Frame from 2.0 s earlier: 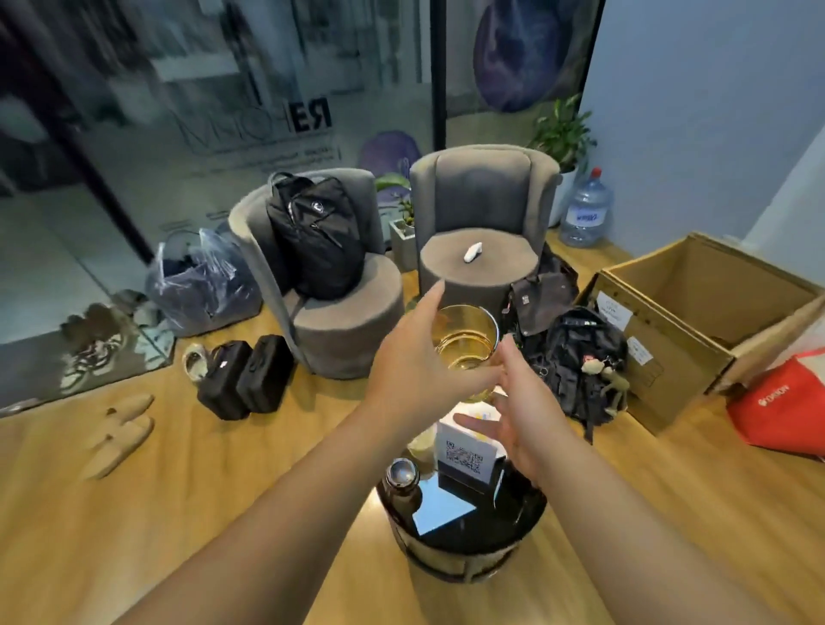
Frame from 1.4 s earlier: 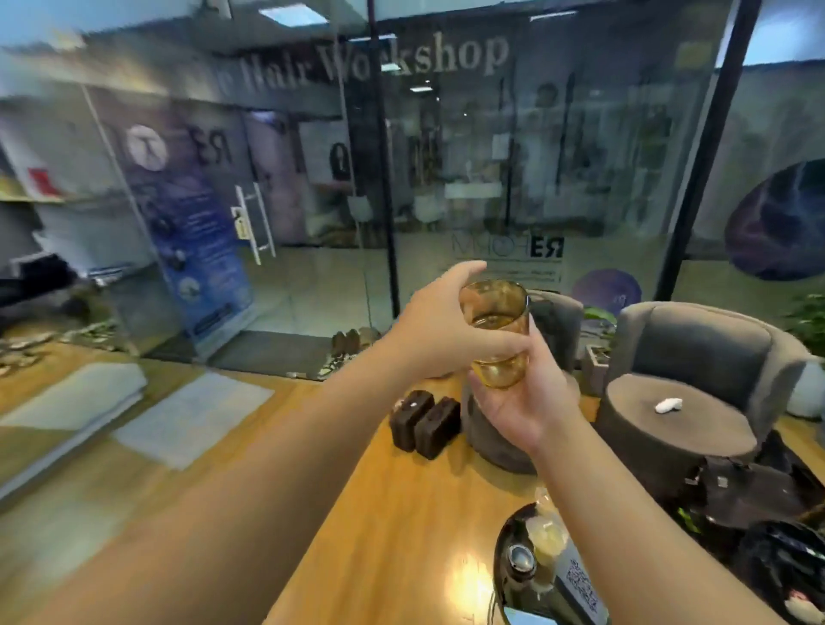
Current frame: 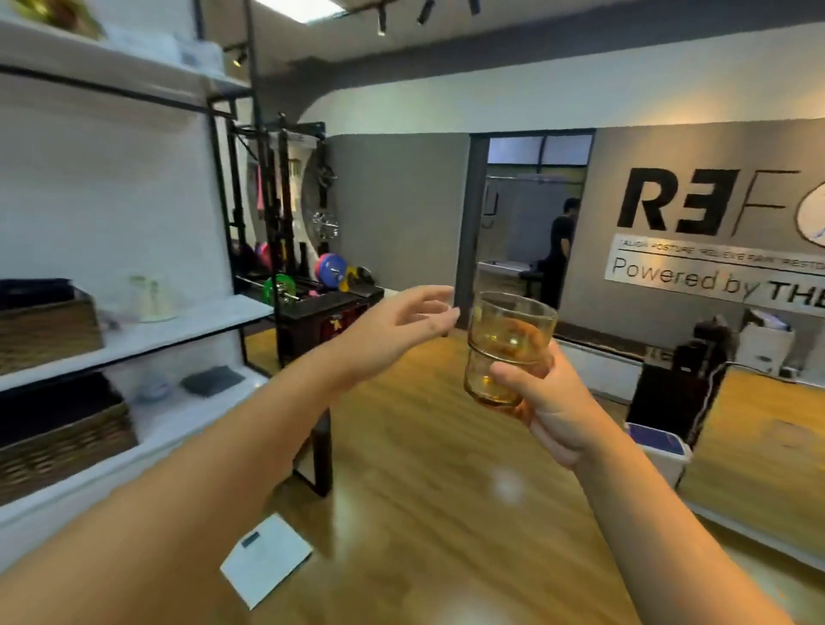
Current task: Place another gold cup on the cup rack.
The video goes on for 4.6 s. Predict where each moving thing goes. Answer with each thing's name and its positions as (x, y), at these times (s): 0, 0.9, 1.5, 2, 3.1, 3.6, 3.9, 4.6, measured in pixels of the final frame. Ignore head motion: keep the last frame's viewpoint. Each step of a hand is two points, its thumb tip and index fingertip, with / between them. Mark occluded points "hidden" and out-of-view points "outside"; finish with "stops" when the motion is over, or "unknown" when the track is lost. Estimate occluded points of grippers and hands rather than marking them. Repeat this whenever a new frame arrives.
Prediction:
pale gold glass cup: (508, 349) (76, 306) outside outside outside outside outside outside
left hand: (455, 313)/(457, 289) outside outside outside outside outside outside outside
right hand: (483, 374)/(495, 333) (51, 327)/(68, 297) outside outside outside outside outside outside

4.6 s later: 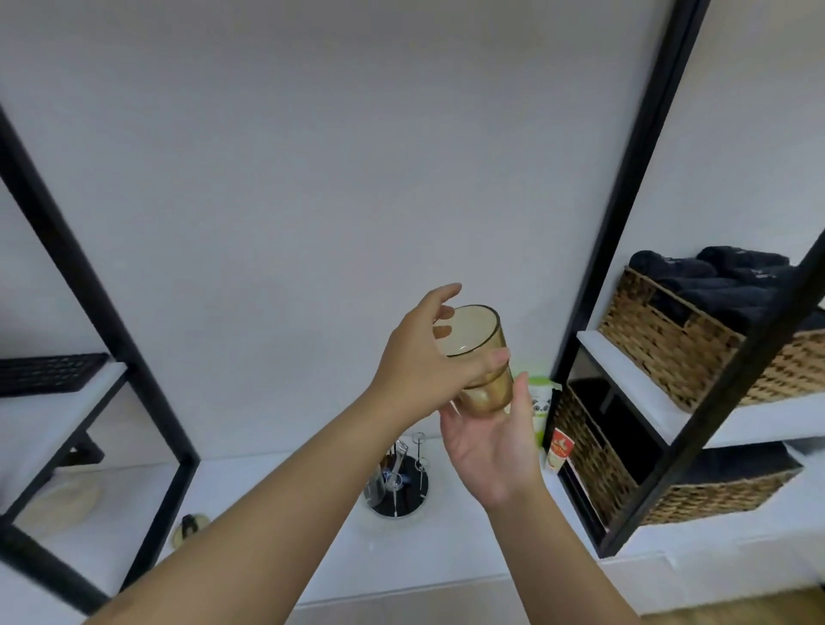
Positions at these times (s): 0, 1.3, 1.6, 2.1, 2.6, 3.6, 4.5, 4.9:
pale gold glass cup: (476, 357) (435, 469) (409, 472) (395, 480) (395, 489) stops
left hand: (509, 354)/(464, 284) (367, 470)/(359, 455) stops
right hand: (512, 367)/(454, 360) (443, 460)/(454, 440) (403, 468)/(426, 425) (387, 480)/(394, 442) (384, 492)/(392, 459) (384, 499)/(390, 470) (381, 502)/(390, 461) (388, 500)/(390, 469)

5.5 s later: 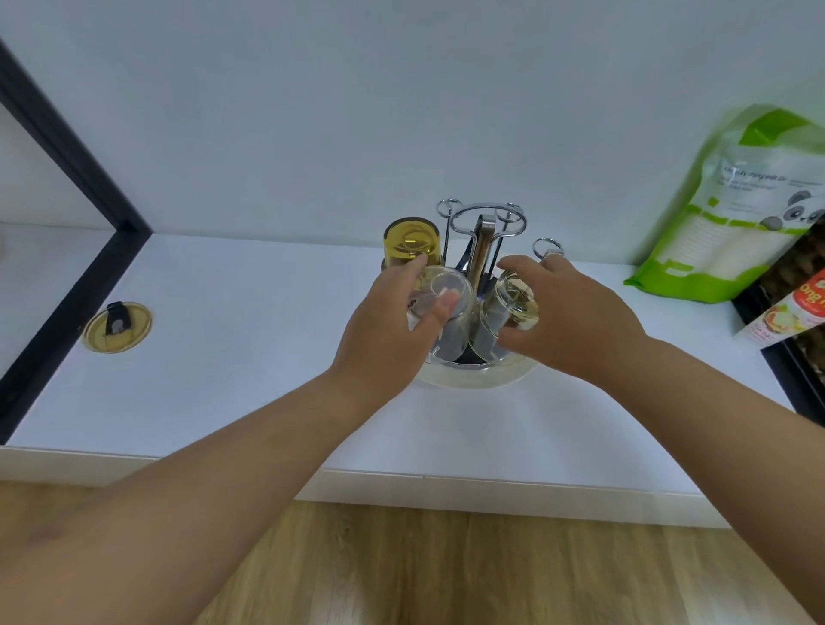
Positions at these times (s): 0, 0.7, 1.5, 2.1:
clear glass cup: (443, 311) (454, 321) (474, 318) (478, 320)
dark amber glass cup: (412, 250) (412, 271) (415, 284) (418, 287)
left hand: (449, 290)/(424, 255) (402, 247)/(391, 215) (426, 276)/(407, 236) (429, 279)/(410, 235)
right hand: (501, 328)/(501, 264) (437, 355)/(475, 260) (461, 337)/(479, 270) (465, 336)/(486, 259)

